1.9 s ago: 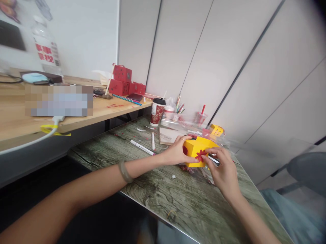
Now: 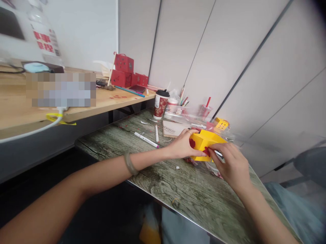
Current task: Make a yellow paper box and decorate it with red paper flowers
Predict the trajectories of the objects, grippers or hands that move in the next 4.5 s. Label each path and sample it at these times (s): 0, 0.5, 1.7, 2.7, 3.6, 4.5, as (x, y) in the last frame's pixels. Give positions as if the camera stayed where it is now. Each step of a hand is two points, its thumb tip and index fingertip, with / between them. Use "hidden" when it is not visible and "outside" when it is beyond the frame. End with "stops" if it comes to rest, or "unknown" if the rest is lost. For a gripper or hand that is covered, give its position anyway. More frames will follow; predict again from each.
yellow paper box with red flowers: (202, 146) (204, 145) (205, 135) (205, 134) (207, 135) (210, 144)
left hand: (207, 157)/(201, 132) (208, 151)/(198, 132) (213, 154)/(194, 127) (213, 158)/(196, 128) (209, 155)/(199, 128) (208, 141)/(204, 124)
right hand: (210, 152)/(210, 149) (215, 150)/(216, 142) (212, 153)/(213, 145) (215, 151)/(213, 149) (214, 151)/(214, 151) (214, 154)/(219, 147)

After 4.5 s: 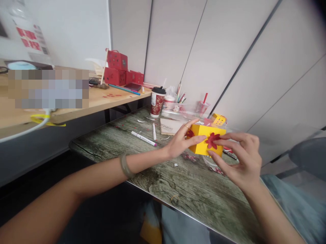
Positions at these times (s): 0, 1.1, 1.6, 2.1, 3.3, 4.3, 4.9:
yellow paper box with red flowers: (207, 140) (205, 140) (204, 145) (205, 145) (196, 149) (201, 136) (203, 135)
left hand: (205, 137)/(200, 120) (204, 136)/(202, 118) (205, 140)/(206, 122) (204, 134)/(200, 130) (203, 136)/(198, 137) (202, 133)/(192, 119) (209, 146)/(197, 119)
right hand: (211, 150)/(216, 143) (208, 155)/(217, 143) (211, 151)/(212, 149) (216, 155)/(218, 147) (209, 158)/(206, 151) (218, 145)/(217, 150) (212, 146)/(213, 152)

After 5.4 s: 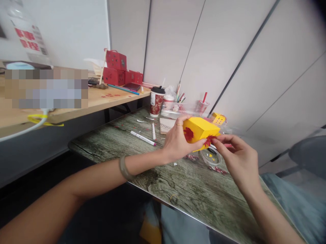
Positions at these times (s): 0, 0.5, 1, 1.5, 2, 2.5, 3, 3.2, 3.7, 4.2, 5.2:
yellow paper box with red flowers: (201, 133) (203, 133) (203, 138) (203, 141) (205, 136) (206, 140) (204, 140) (204, 139) (203, 140) (183, 150) (182, 147)
left hand: (205, 142)/(191, 118) (209, 149)/(199, 122) (210, 144)/(194, 122) (208, 142)/(193, 124) (204, 134)/(191, 122) (204, 137)/(195, 125) (198, 129)/(199, 126) (200, 131)/(202, 124) (194, 127)/(200, 124) (194, 132)/(191, 130) (177, 156)/(196, 138)
right hand: (214, 140)/(214, 139) (214, 142)/(216, 146) (217, 143)/(216, 136) (215, 147)/(213, 143) (206, 149)/(219, 127) (211, 145)/(219, 130) (219, 138)/(211, 128) (216, 138)/(214, 129) (213, 140)/(213, 129) (221, 134)/(212, 137) (209, 144)/(209, 137)

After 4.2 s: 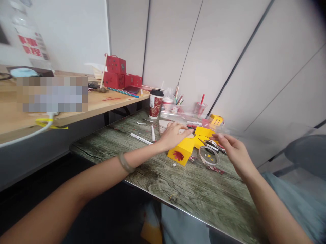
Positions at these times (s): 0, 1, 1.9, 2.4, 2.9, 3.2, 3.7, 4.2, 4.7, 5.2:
yellow paper box with red flowers: (181, 151) (181, 148) (187, 154) (186, 156) (195, 141) (196, 139) (202, 140) (187, 159) (186, 161) (189, 159)
left hand: (192, 133)/(189, 132) (176, 157)/(194, 138) (177, 154)/(199, 137) (178, 156)/(200, 141) (190, 150)/(202, 124) (194, 152)/(203, 124) (188, 146)/(202, 122) (180, 154)/(203, 143) (182, 160)/(206, 146) (180, 161)/(207, 144)
right hand: (217, 135)/(210, 137) (206, 144)/(206, 138) (198, 157)/(197, 152) (194, 160)/(195, 153) (201, 148)/(208, 131) (206, 145)/(208, 135) (210, 150)/(217, 133) (202, 161)/(204, 140) (204, 156)/(204, 157) (218, 148)/(216, 141)

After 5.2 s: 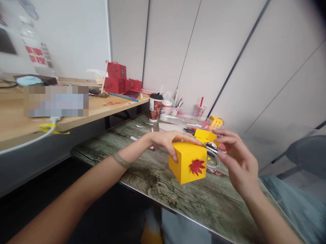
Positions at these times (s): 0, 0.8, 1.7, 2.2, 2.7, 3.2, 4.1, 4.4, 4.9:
yellow paper box with red flowers: (188, 162) (203, 137) (201, 134) (179, 144) (177, 147) (180, 151) (186, 135) stops
white tape roll: (211, 160) (211, 160) (211, 160) (211, 160) (211, 160) (210, 159) (208, 159) (213, 154) (215, 196)
left hand: (179, 164)/(205, 146) (192, 148)/(197, 116) (185, 134)/(201, 119) (180, 135)/(191, 139) (186, 141)/(186, 131) (180, 147)/(194, 145) (188, 135)/(192, 136) (194, 145)/(202, 144) (218, 208)/(203, 201)
right hand: (216, 151)/(214, 143) (203, 151)/(215, 126) (205, 146)/(213, 128) (190, 157)/(192, 149) (198, 150)/(197, 144) (195, 158)/(192, 143) (203, 156)/(203, 155) (209, 151)/(208, 151) (219, 175)/(218, 184)

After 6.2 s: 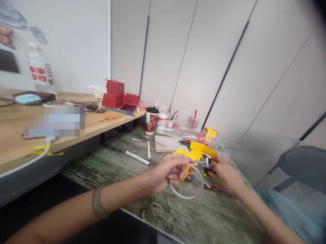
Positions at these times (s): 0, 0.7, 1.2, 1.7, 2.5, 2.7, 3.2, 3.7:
white tape roll: (186, 182) (193, 167) (197, 171) (199, 171) (200, 168) stops
black-handled scissors: (208, 167) (220, 196) (221, 193) (221, 193) (225, 199) stops
left hand: (191, 162)/(193, 166) (203, 165)/(198, 154) (208, 169)/(200, 161) (211, 169)/(202, 161) (210, 171)/(201, 163) (211, 173)/(202, 164) stops
right hand: (207, 169)/(207, 164) (214, 198)/(224, 185) (214, 196)/(210, 188) (214, 193)/(213, 187) (216, 203)/(215, 188) (214, 203)/(218, 187) (215, 204)/(214, 188) (215, 202)/(215, 187)

